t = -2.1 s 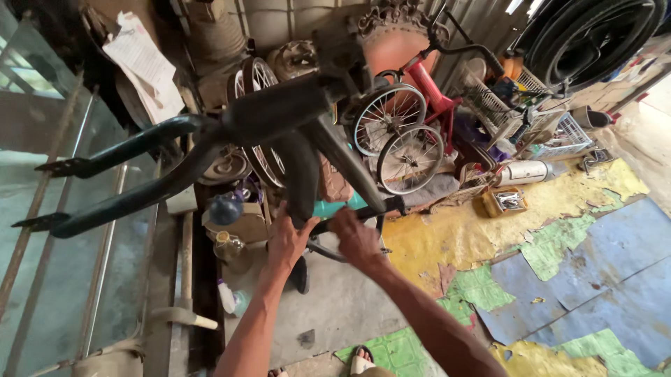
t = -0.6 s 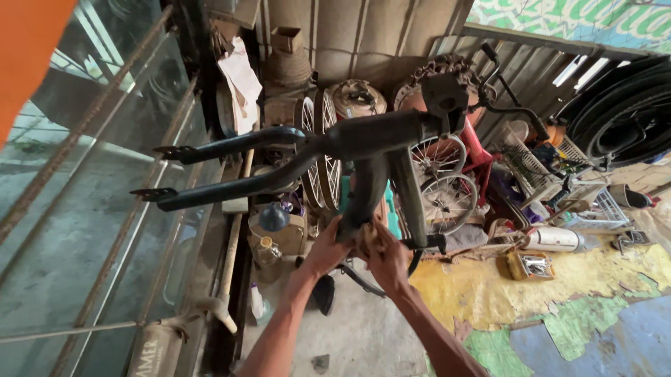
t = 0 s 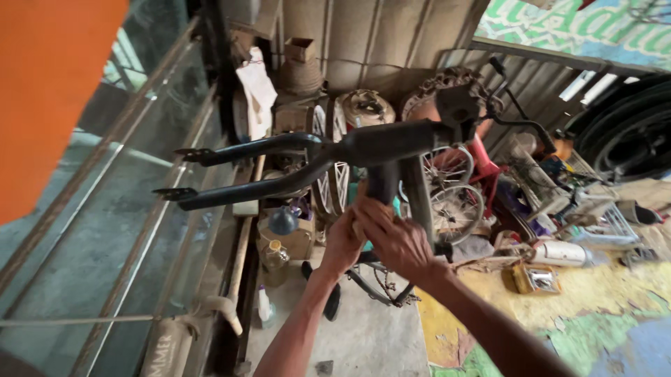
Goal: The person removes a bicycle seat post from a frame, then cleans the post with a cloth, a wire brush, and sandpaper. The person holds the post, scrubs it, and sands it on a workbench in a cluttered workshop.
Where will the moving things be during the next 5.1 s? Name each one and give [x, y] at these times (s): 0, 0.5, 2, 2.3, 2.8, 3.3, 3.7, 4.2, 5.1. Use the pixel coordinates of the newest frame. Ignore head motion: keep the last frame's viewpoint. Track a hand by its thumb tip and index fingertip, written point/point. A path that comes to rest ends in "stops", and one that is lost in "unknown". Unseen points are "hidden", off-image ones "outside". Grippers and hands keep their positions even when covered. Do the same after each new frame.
brown cleaning cloth: [371, 212] [356, 235] [344, 270] [368, 252] [353, 249] [352, 243] [364, 217] [344, 247] [395, 218]
left hand: [368, 221]/[367, 209] [330, 218]/[340, 214] [327, 267]/[330, 264] [334, 257]/[328, 248] [346, 240]/[332, 221] [343, 240]/[330, 219] [342, 236]/[329, 219] [338, 240]/[329, 220] [359, 191]/[349, 181]
right hand: [371, 229]/[357, 208] [357, 251]/[345, 232] [346, 294]/[339, 286] [371, 251]/[363, 249] [346, 216]/[338, 231] [359, 215]/[350, 224] [374, 193]/[366, 190] [334, 235]/[332, 241] [382, 217]/[397, 198]

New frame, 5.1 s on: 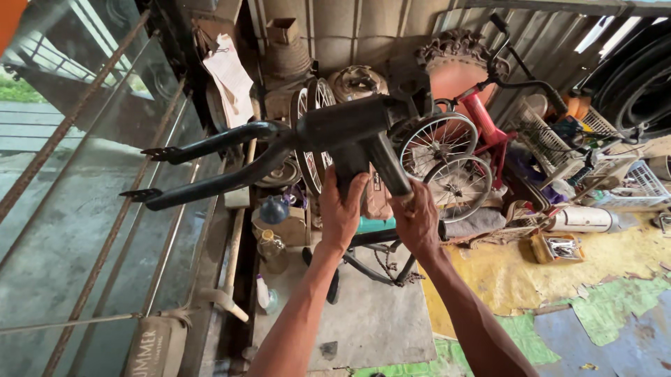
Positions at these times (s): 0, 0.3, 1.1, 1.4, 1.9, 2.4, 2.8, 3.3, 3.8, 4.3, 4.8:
brown cleaning cloth: [405, 199] [413, 206] [410, 224] [386, 178] [406, 218] [379, 180] [401, 212] [406, 251] [401, 285] [380, 321] [378, 337]
blue plastic bottle: [274, 209] [274, 209] [274, 209] [274, 209] [274, 209] [274, 209] [274, 209] [274, 209] [271, 210] [304, 245] [291, 269]
left hand: [363, 175]/[353, 166] [363, 176]/[352, 164] [358, 175]/[346, 165] [352, 176]/[341, 163] [353, 179]/[339, 168] [351, 182]/[339, 171] [352, 182]/[340, 172] [348, 201]/[329, 179] [280, 198]/[253, 191] [301, 240]/[290, 253] [291, 266]/[282, 263]
right hand: [391, 199]/[406, 178] [404, 205]/[413, 185] [404, 219]/[414, 204] [385, 177]/[392, 148] [399, 216]/[405, 200] [367, 175]/[380, 144] [390, 204]/[401, 185] [407, 239]/[425, 213] [410, 274]/[400, 268] [382, 303]/[373, 300] [372, 317]/[368, 315]

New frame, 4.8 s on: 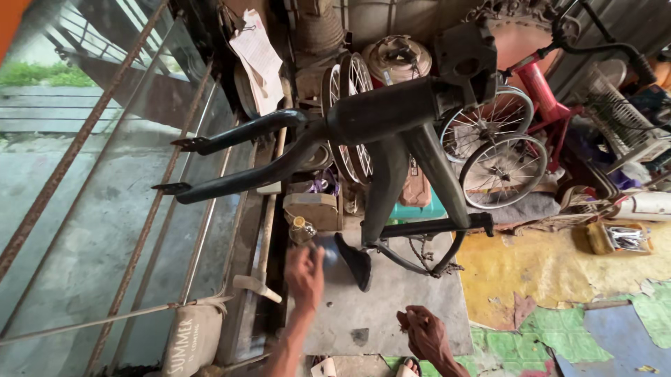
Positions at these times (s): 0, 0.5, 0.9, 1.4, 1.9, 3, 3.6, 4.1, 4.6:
black bicycle saddle with seat post: [355, 262] [355, 262] [355, 262] [355, 262] [359, 292] [417, 324] [414, 309] [440, 317] [436, 313]
brown cleaning cloth: [410, 323] [435, 336] [427, 311] [384, 289] [373, 309] [463, 325] [444, 315] [472, 319] [477, 324]
blue plastic bottle: [323, 252] [308, 198] stops
left hand: [323, 248]/[314, 245] [311, 185]/[300, 182] [315, 188]/[290, 179] [341, 255]/[343, 250] [345, 282]/[332, 286] [445, 321]/[440, 309] [432, 277]/[433, 298] [449, 269]/[474, 291] [443, 272]/[465, 289]
right hand: [405, 303]/[400, 300] [435, 317]/[429, 314] [433, 298]/[429, 289] [370, 262]/[376, 271] [355, 290]/[369, 299] [464, 355]/[470, 339] [435, 337]/[445, 298] [484, 311]/[473, 295] [471, 335]/[479, 310]

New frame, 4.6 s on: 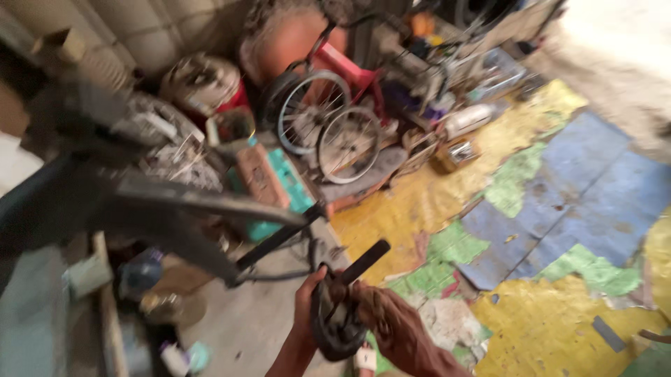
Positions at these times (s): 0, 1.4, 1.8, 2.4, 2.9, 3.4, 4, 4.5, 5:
black bicycle saddle with seat post: [338, 306] [331, 305] [322, 313] [328, 321] [322, 346] [327, 319] [328, 303] [333, 301] [326, 308]
brown cleaning cloth: [363, 302] [386, 278] [386, 262] [388, 264] [341, 276] [433, 264] [391, 309] [369, 289] [362, 326]
left hand: [322, 268]/[347, 272] [338, 272]/[337, 281] [325, 271]/[325, 292] [322, 276]/[342, 294] [313, 292]/[353, 312] [344, 291]/[337, 295] [330, 274]/[329, 275] [298, 254]/[345, 271] [287, 263]/[336, 275]
right hand: [363, 313]/[359, 288] [388, 281]/[378, 266] [380, 255]/[387, 275] [383, 262]/[386, 278] [362, 328]/[340, 295] [448, 255]/[429, 247] [394, 285]/[383, 300] [367, 278]/[362, 278] [363, 335]/[363, 299]

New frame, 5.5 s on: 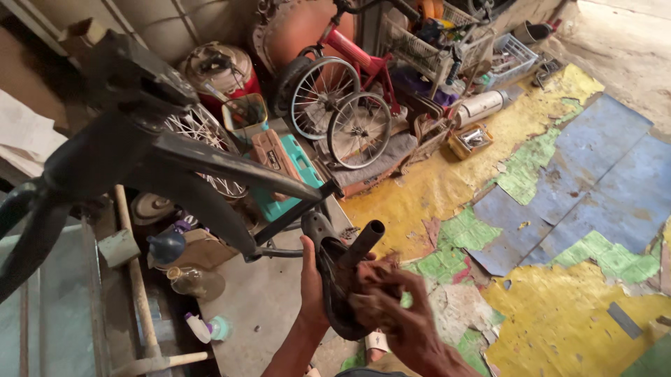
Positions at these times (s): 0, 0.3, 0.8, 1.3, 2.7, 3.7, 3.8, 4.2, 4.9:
black bicycle saddle with seat post: [340, 276] [347, 277] [344, 276] [350, 276] [344, 257] [354, 261] [355, 259] [356, 259] [369, 249]
brown cleaning cloth: [375, 291] [423, 276] [375, 298] [416, 279] [358, 277] [357, 295] [359, 292] [359, 288] [386, 282]
left hand: [300, 236]/[372, 250] [300, 236]/[347, 245] [305, 236]/[348, 244] [304, 236]/[348, 245] [313, 215]/[350, 226] [312, 224]/[350, 236] [316, 222]/[352, 238] [323, 221]/[354, 238] [341, 209]/[378, 234]
right hand: [378, 311]/[378, 297] [443, 256]/[430, 258] [383, 313]/[374, 293] [425, 265]/[421, 257] [334, 316]/[349, 263] [341, 326]/[359, 318] [342, 323]/[362, 316] [346, 321]/[360, 313] [372, 299]/[402, 311]

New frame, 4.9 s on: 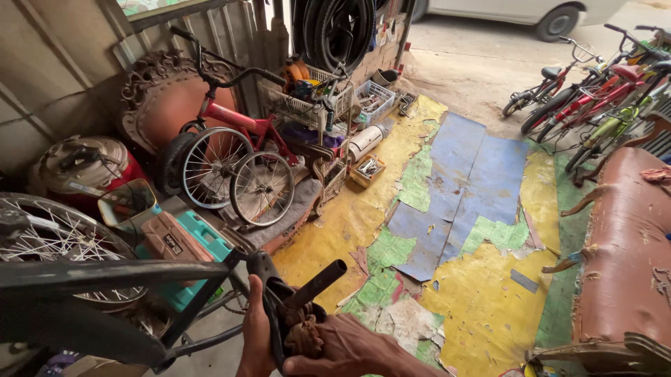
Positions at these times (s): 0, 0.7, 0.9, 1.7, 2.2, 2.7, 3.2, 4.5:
black bicycle saddle with seat post: [287, 308] [280, 314] [292, 308] [309, 345] [301, 351] [315, 332] [319, 344] [317, 358]
brown cleaning cloth: [304, 337] [331, 298] [331, 281] [299, 277] [294, 268] [321, 257] [335, 270] [339, 296]
left hand: [248, 278]/[292, 290] [235, 273]/[286, 279] [245, 268]/[287, 274] [277, 290]/[306, 286] [281, 287]/[325, 305] [285, 305]/[310, 305] [284, 301]/[295, 296] [281, 293]/[280, 283]
right hand: [293, 362]/[328, 360] [346, 284]/[328, 298] [333, 284]/[326, 287] [296, 301]/[287, 269] [289, 258]/[282, 268] [309, 239]/[310, 257] [324, 249]/[329, 270] [335, 267]/[338, 280]

